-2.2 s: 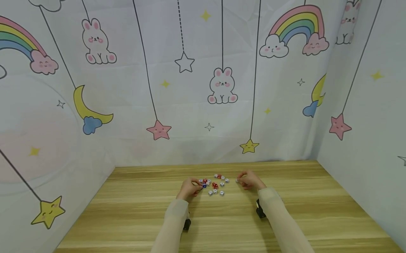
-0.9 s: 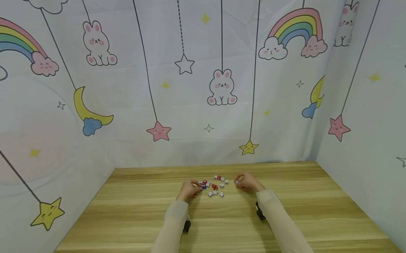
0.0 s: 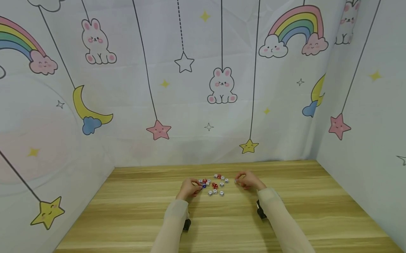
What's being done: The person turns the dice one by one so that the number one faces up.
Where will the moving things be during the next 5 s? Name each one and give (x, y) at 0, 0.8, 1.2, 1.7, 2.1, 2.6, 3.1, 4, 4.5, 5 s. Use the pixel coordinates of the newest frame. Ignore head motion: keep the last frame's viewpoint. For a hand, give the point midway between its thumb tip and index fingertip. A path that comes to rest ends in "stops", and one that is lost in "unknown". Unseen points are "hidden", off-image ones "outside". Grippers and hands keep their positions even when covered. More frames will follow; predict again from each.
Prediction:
right hand: (231, 179) (231, 182) (231, 182) (234, 182) (234, 180) (234, 182) (235, 181) (231, 177) (221, 176) (221, 179)

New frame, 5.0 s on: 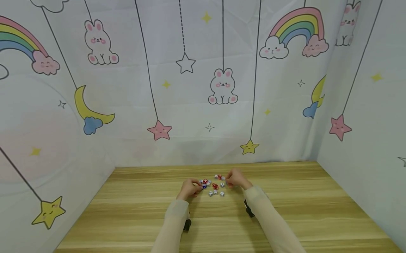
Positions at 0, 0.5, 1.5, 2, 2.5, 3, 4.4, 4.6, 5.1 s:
white die: (227, 182) (228, 183) (226, 185) (235, 178) (240, 181) stops
right hand: (222, 180) (223, 183) (222, 185) (230, 179) (238, 181) (236, 182) (220, 193) stops

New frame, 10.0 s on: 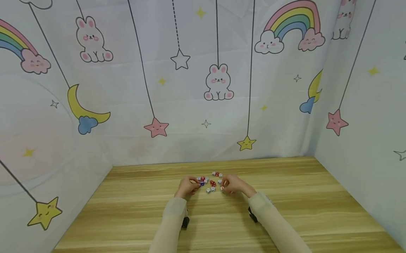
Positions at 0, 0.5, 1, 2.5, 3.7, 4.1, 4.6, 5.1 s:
white die: (222, 188) (229, 181) (244, 178) hidden (241, 178) stops
right hand: (218, 188) (225, 181) (240, 178) (216, 177) (211, 180) (210, 181) (210, 183) (211, 185)

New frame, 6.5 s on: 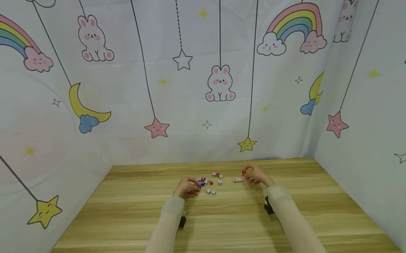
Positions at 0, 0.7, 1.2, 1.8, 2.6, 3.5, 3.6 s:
right hand: (239, 173) (240, 178) (240, 178) (237, 170) (215, 180) stops

